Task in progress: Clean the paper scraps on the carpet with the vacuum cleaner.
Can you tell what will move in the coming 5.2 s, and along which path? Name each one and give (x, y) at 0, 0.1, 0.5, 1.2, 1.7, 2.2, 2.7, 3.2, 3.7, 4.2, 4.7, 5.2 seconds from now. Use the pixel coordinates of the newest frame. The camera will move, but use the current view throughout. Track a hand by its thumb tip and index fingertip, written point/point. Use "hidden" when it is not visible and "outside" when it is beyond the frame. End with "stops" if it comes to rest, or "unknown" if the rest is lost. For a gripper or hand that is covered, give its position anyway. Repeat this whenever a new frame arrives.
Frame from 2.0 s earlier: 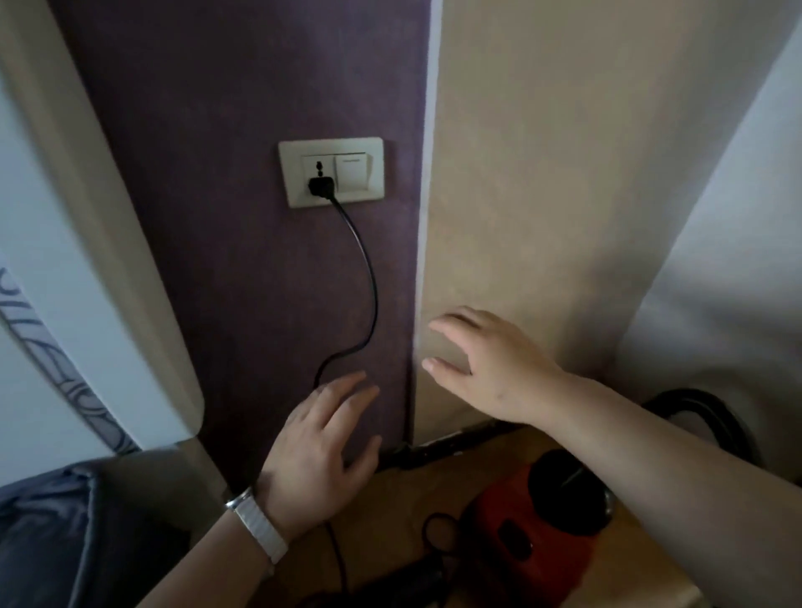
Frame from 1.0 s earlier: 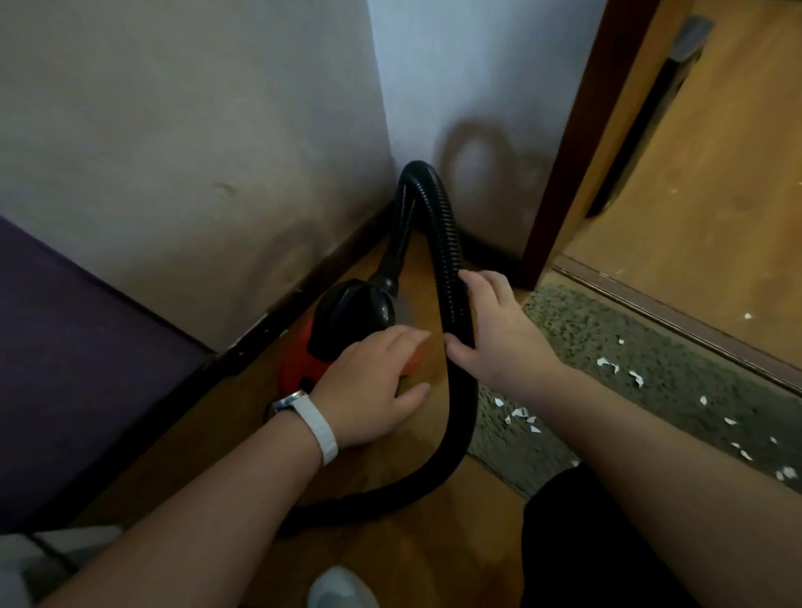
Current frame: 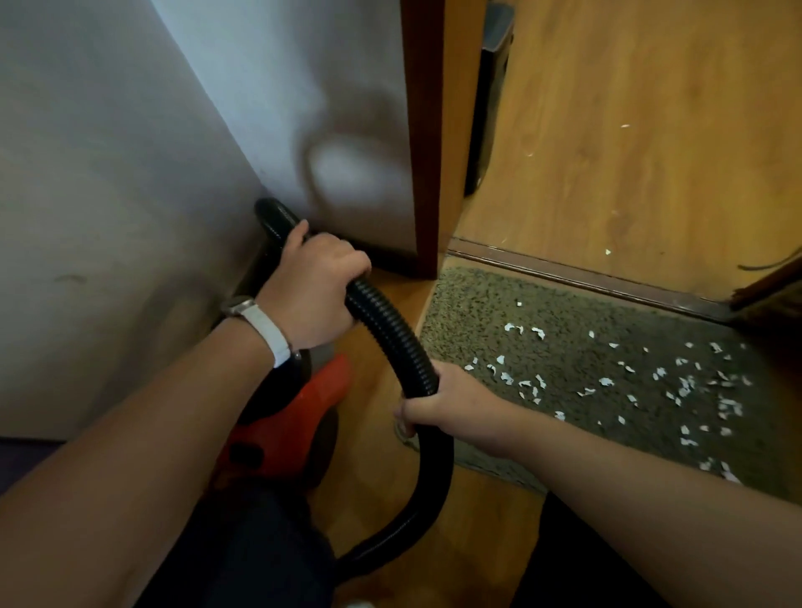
red vacuum cleaner with black hose and nozzle: (407, 357) (419, 357) (455, 349) (489, 341) (539, 344) (544, 262) (569, 280) (563, 340) (555, 389) (607, 362) (625, 421) (604, 486)
left hand: (344, 301)/(356, 288) (344, 279)/(353, 268) (429, 349)/(426, 329) (431, 364)/(408, 331) (557, 388)/(522, 367) (530, 290)/(503, 257) (514, 257)/(496, 237) (527, 349)/(521, 337) (542, 411)/(549, 383) (636, 411)/(589, 394) (655, 473)/(631, 446) (592, 305)/(595, 281)
right hand: (393, 417)/(407, 397) (406, 428)/(424, 411) (459, 418)/(465, 397) (569, 423)/(574, 396) (595, 391)/(603, 357) (609, 336)/(613, 307) (644, 359)/(644, 318) (663, 394)/(676, 365) (672, 429)/(659, 412) (727, 359)/(759, 327) (657, 372)/(668, 353) (660, 369)/(677, 355)

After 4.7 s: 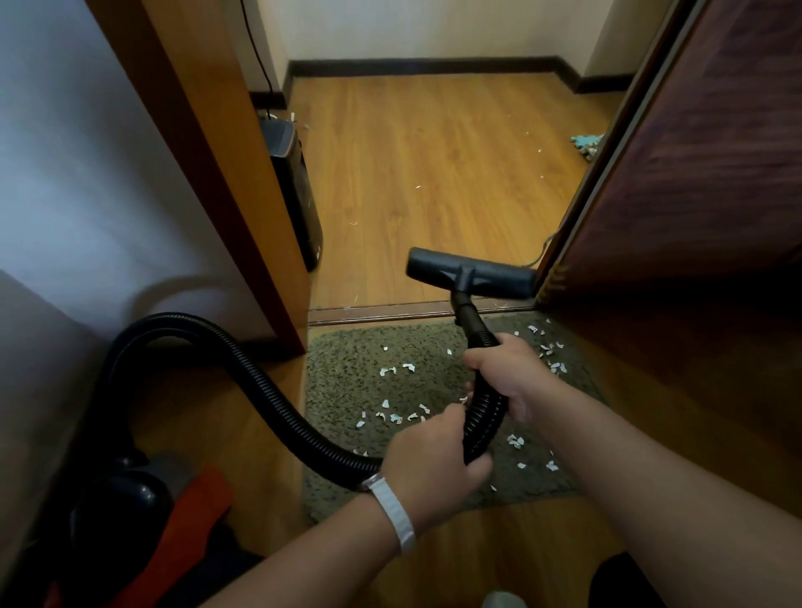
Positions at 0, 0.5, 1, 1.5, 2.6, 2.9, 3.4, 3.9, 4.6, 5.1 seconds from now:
red vacuum cleaner with black hose and nozzle: (484, 414) (484, 469) (502, 488) (504, 478) (414, 502) (375, 534) (362, 541) (353, 556) (401, 507) (458, 489)
left hand: (486, 444)/(465, 431) (402, 334)/(400, 315) (412, 316)/(409, 306) (410, 335)/(415, 331) (159, 479)/(144, 435) outside/(64, 537) outside/(85, 542) outside/(91, 541) (200, 512)/(197, 467) (372, 477)/(379, 425)
right hand: (465, 367)/(470, 349) (466, 363)/(474, 349) (506, 371)/(507, 348) (491, 384)/(499, 373) (352, 385)/(354, 369) (284, 421)/(286, 401) (293, 427)/(292, 412) (287, 443)/(286, 427) (363, 389)/(365, 371) (458, 363)/(465, 350)

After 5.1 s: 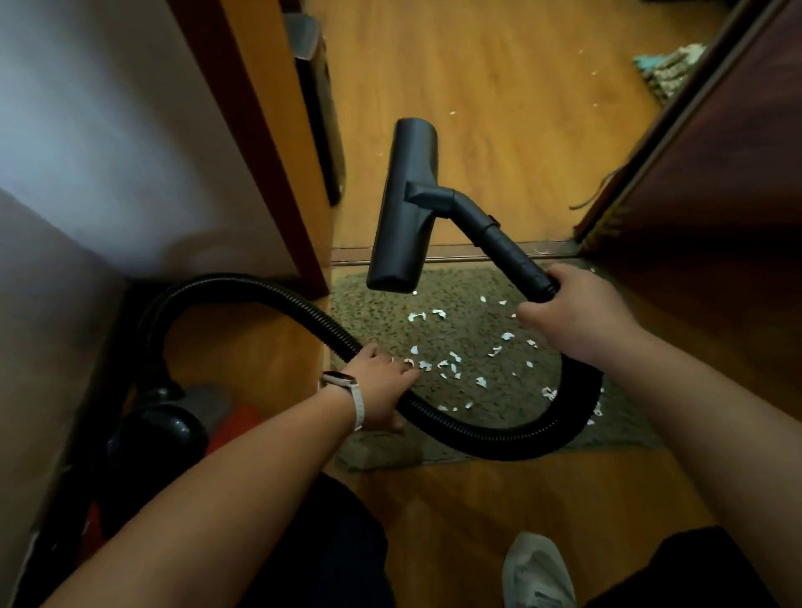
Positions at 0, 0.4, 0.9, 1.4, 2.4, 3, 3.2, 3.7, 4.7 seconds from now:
red vacuum cleaner with black hose and nozzle: (508, 444) (527, 448) (516, 440) (483, 432) (455, 474) (468, 461) (474, 450) (469, 455) (476, 442)
left hand: (408, 425)/(415, 372) (426, 447)/(409, 421) (431, 456)/(412, 439) (375, 430)/(352, 407) (363, 469)/(347, 446) (377, 457)/(359, 435) (382, 452)/(363, 432) (383, 447)/(371, 426) (386, 441)/(372, 423)
right hand: (519, 307)/(528, 293) (532, 324)/(538, 311) (527, 324)/(533, 312) (510, 347)/(512, 339) (438, 389)/(449, 378) (457, 375)/(469, 366) (466, 364)/(478, 356) (458, 370)/(471, 361) (472, 362)/(483, 355)

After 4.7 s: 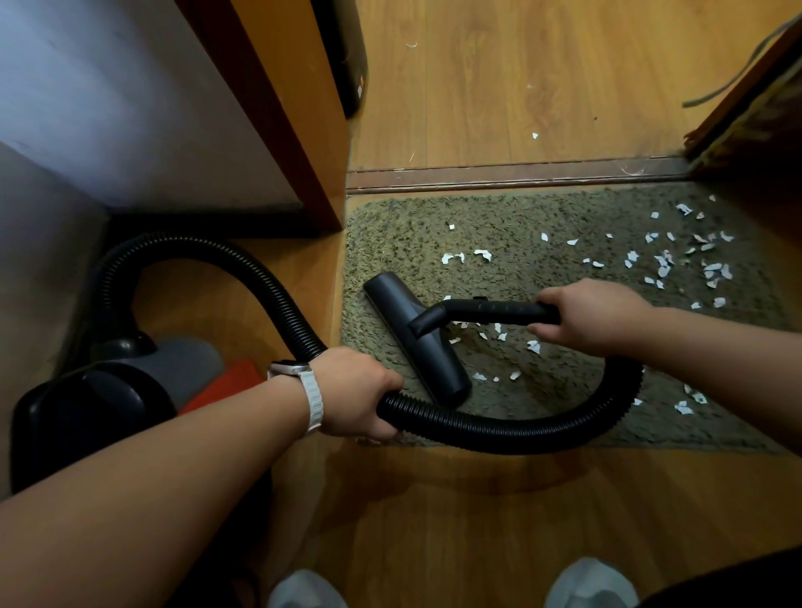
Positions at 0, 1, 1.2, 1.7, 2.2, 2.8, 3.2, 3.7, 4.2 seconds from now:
red vacuum cleaner with black hose and nozzle: (526, 436) (531, 418) (512, 430) (524, 424) (574, 421) (534, 440) (501, 454) (486, 464) (501, 451)
left hand: (399, 424)/(382, 399) (404, 416)/(382, 388) (392, 422)/(372, 394) (399, 419)/(379, 391) (425, 408)/(406, 377) (407, 389)/(400, 362) (381, 404)/(380, 376) (375, 403)/(378, 374) (387, 391)/(388, 362)
right hand: (526, 324)/(544, 314) (544, 287)/(565, 287) (511, 301)/(531, 297) (520, 306)/(540, 299) (579, 295)/(602, 293) (538, 318)/(558, 313) (508, 317)/(532, 313) (502, 337)/(523, 336) (513, 336)/(531, 330)

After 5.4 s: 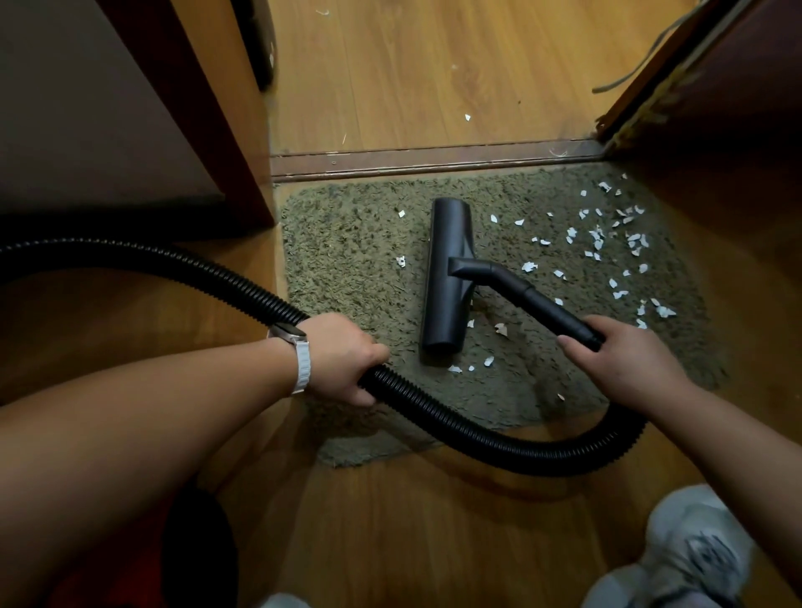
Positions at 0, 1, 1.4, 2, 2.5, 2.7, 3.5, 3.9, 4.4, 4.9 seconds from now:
red vacuum cleaner with black hose and nozzle: (526, 456) (479, 419) (473, 417) (465, 403) (491, 419) (479, 428) (507, 404) (487, 424) (501, 442) (522, 436)
left hand: (378, 393)/(367, 362) (359, 381)/(348, 352) (357, 376)/(346, 349) (356, 373)/(345, 345) (362, 374)/(351, 346) (357, 379)/(346, 348) (379, 359)/(364, 332) (370, 372)/(361, 342) (371, 378)/(359, 345) (405, 424)/(380, 374)
right hand: (558, 336)/(569, 331) (510, 286)/(525, 295) (488, 290)/(502, 293) (471, 268)/(483, 268) (514, 299)/(523, 295) (491, 305)/(506, 303) (560, 286)/(569, 293) (510, 305)/(519, 303) (515, 313)/(527, 312) (502, 316)/(518, 307)

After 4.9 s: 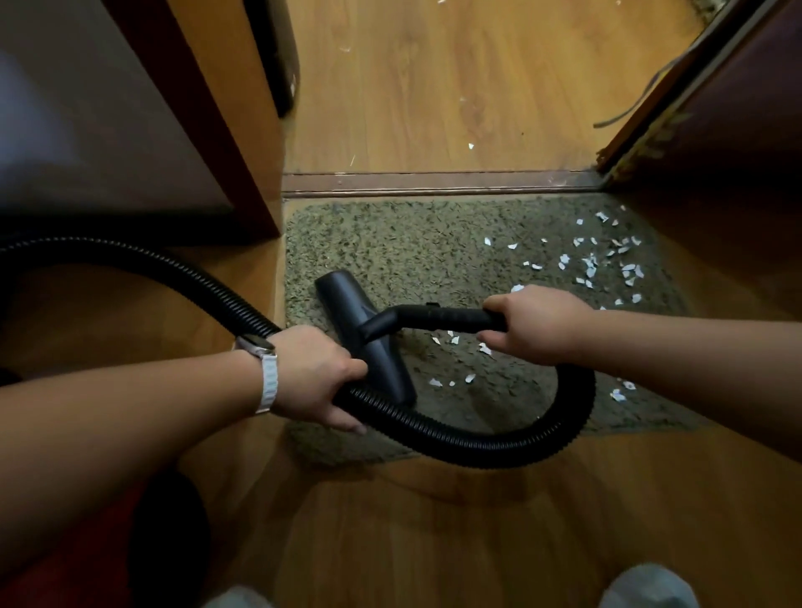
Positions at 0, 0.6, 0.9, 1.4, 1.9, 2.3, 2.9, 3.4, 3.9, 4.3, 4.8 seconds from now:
red vacuum cleaner with black hose and nozzle: (482, 450) (551, 433) (565, 444) (593, 436) (604, 429) (607, 419) (608, 413) (596, 427) (603, 413) (603, 409) (613, 417)
left hand: (369, 427)/(354, 379) (466, 455)/(418, 430) (486, 464)/(434, 443) (515, 453)/(462, 431) (526, 446)/(473, 427) (527, 433)/(474, 416) (531, 430)/(476, 412) (524, 440)/(472, 420) (527, 429)/(470, 411) (525, 431)/(470, 414) (527, 431)/(483, 410)
right hand: (475, 332)/(493, 324) (506, 313)/(519, 307) (533, 330)/(536, 320) (554, 328)/(547, 316) (583, 320)/(586, 310) (601, 311)/(609, 303) (603, 307)/(621, 303) (583, 322)/(592, 313) (586, 300)/(599, 291) (589, 288)/(603, 282) (591, 311)/(600, 300)

